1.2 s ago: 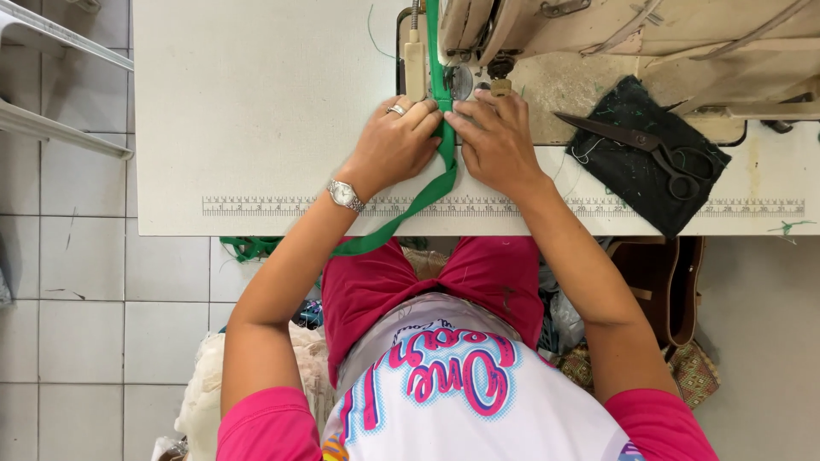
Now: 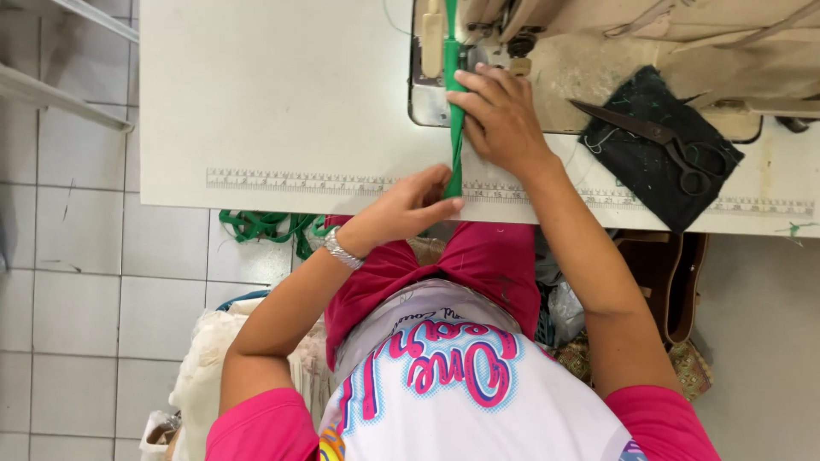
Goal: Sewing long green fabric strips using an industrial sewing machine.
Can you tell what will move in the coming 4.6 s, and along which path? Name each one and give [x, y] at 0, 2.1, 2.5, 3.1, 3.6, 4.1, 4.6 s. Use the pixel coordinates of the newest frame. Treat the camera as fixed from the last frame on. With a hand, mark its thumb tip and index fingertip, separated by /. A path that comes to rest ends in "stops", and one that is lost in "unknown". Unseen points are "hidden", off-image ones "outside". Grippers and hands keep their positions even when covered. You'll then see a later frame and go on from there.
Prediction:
long green fabric strip: [456, 147] [421, 235] [422, 216] [421, 218] [429, 215] [360, 205] [350, 292]
right hand: [463, 113]/[449, 96] [428, 212]/[418, 206] [439, 170]/[427, 158] [457, 158]/[442, 132] [464, 121]/[451, 86] [434, 102]/[422, 96] [369, 330]/[362, 290]

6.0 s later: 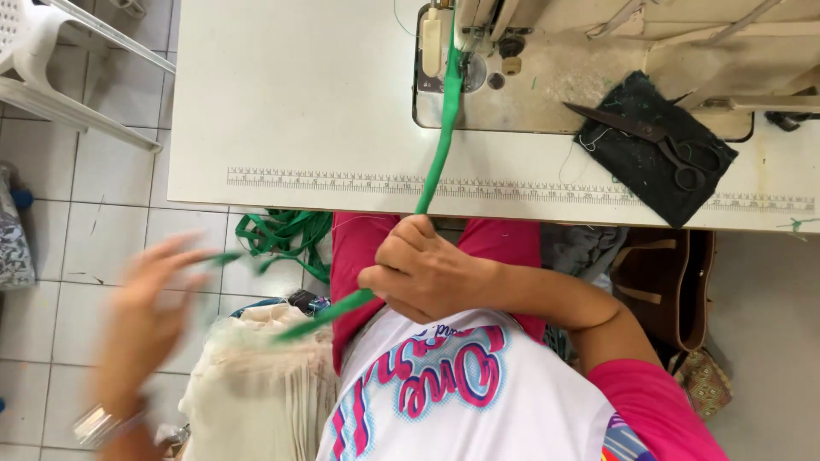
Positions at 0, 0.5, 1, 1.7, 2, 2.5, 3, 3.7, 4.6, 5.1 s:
long green fabric strip: [424, 205] [425, 204] [422, 235] [441, 218] [446, 204] [448, 190] [453, 167] [457, 112] [364, 166] [412, 235]
left hand: [177, 296]/[206, 259] [201, 291]/[199, 290] [259, 420]/[179, 387] [356, 276]/[357, 260] [404, 293]/[392, 251] [424, 229]/[429, 226] [445, 196]/[448, 198] [449, 141]/[448, 138] [196, 265]/[161, 267] [319, 308]/[291, 300]
right hand: [383, 272]/[376, 276] [376, 250]/[346, 243] [412, 222]/[410, 208] [445, 214]/[436, 202] [451, 185]/[442, 167] [460, 161]/[443, 134] [461, 159]/[448, 136] [459, 153]/[454, 105] [452, 120]/[451, 96] [418, 221]/[415, 222]

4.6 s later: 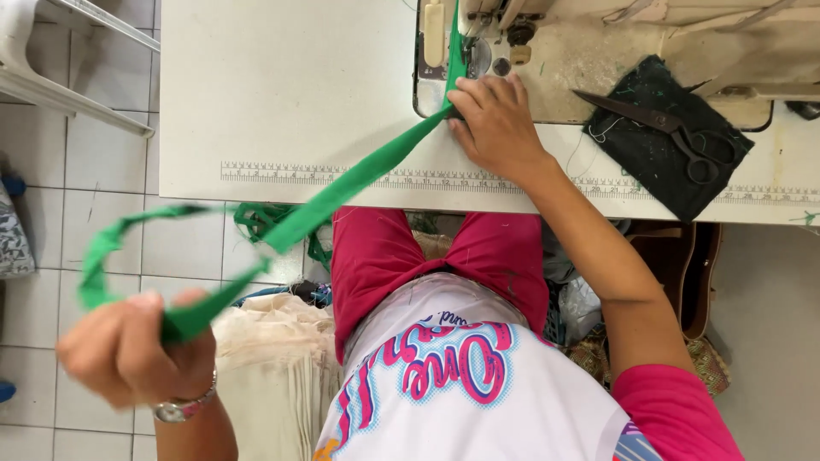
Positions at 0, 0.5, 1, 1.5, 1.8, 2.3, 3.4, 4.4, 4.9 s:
long green fabric strip: [359, 177] [409, 263] [441, 230] [449, 192] [450, 161] [451, 153] [434, 164] [450, 161] [448, 162]
left hand: [187, 290]/[151, 294] [313, 346]/[284, 342] [401, 234]/[412, 238] [411, 259]/[423, 227] [430, 219]/[412, 212] [447, 201]/[449, 201] [450, 113]/[453, 104] [457, 104]/[459, 79] [456, 111]/[458, 87]
right hand: [451, 122]/[449, 97] [416, 245]/[412, 244] [439, 285]/[434, 280] [453, 233]/[439, 228] [451, 202]/[440, 193] [465, 156]/[454, 145] [485, 112]/[465, 99] [490, 99]/[470, 71] [489, 93]/[476, 68]

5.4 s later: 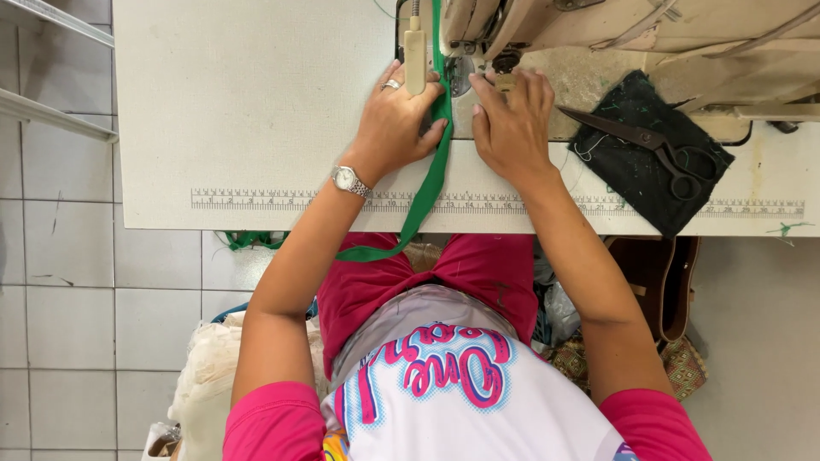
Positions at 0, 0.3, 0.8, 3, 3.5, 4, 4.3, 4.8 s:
long green fabric strip: [433, 182] [427, 171] [444, 125] [439, 281] [439, 256] [421, 256] [419, 257] [449, 256]
left hand: [443, 123]/[440, 90] [443, 101]/[437, 75] [460, 140]/[433, 141] unknown
right hand: [480, 106]/[475, 77] [486, 113]/[478, 90] [461, 130]/[446, 103] [439, 272]/[426, 259] [442, 212]/[429, 200] [442, 173]/[428, 145] [444, 178]/[435, 151] [441, 184]/[443, 151]

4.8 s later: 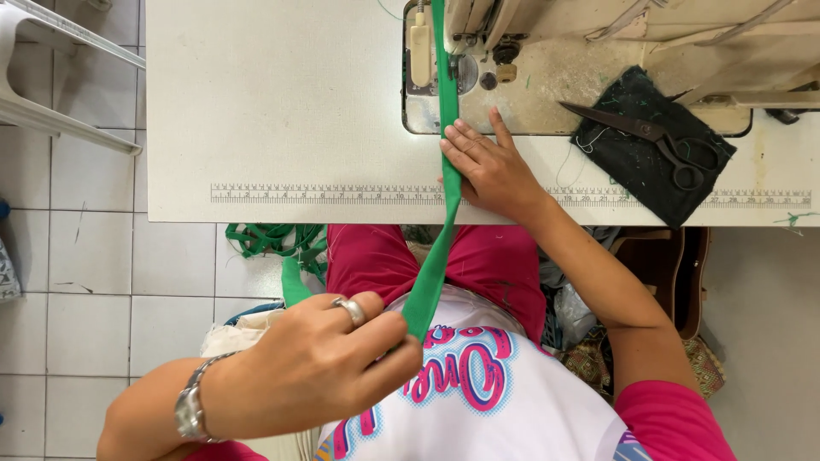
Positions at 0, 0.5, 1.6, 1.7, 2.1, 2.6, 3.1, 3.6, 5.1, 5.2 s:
long green fabric strip: [445, 237] [447, 210] [443, 117] [444, 114] [420, 192] [362, 192] [410, 295] [439, 227] [439, 152] [439, 153]
left hand: [406, 332]/[387, 356] [434, 270]/[425, 293] [440, 153]/[446, 157] [440, 146]/[446, 148] [392, 242]/[393, 239] [186, 277]/[203, 264] outside/[303, 447] [399, 237]/[413, 235] [421, 186]/[440, 167] [422, 178]/[441, 157]
right hand: [439, 176]/[440, 144] [450, 171]/[435, 139] [452, 155]/[437, 108] [455, 149]/[438, 103] [453, 140]/[439, 102] [452, 140]/[442, 104] [410, 265]/[409, 259] [439, 277]/[426, 269] [438, 196]/[447, 162] [437, 191]/[446, 154]

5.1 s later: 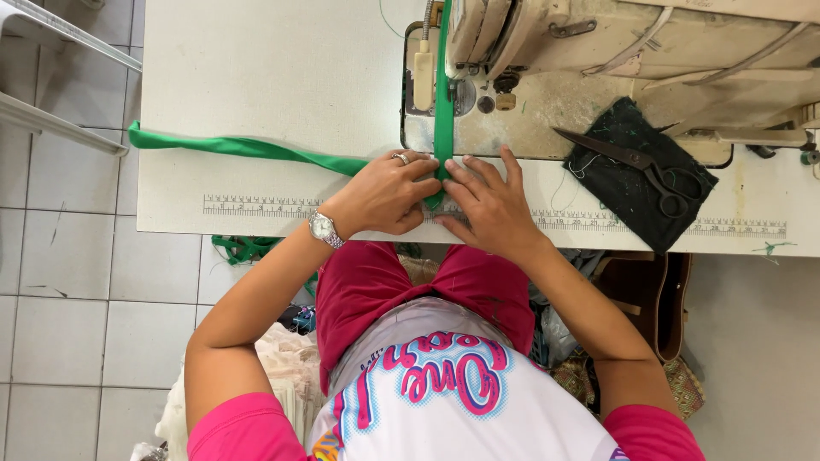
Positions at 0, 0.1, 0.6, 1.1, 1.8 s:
long green fabric strip: [438, 173] [438, 173] [386, 120] [367, 120] [415, 205]
left hand: [419, 205]/[438, 187] [420, 197]/[440, 177] [424, 134]/[428, 120] [377, 135]/[363, 91] [407, 237]/[406, 197]
right hand: [436, 216]/[445, 183] [435, 211]/[445, 175] [441, 156]/[449, 118] [454, 149]/[458, 119] [445, 156]/[442, 136]

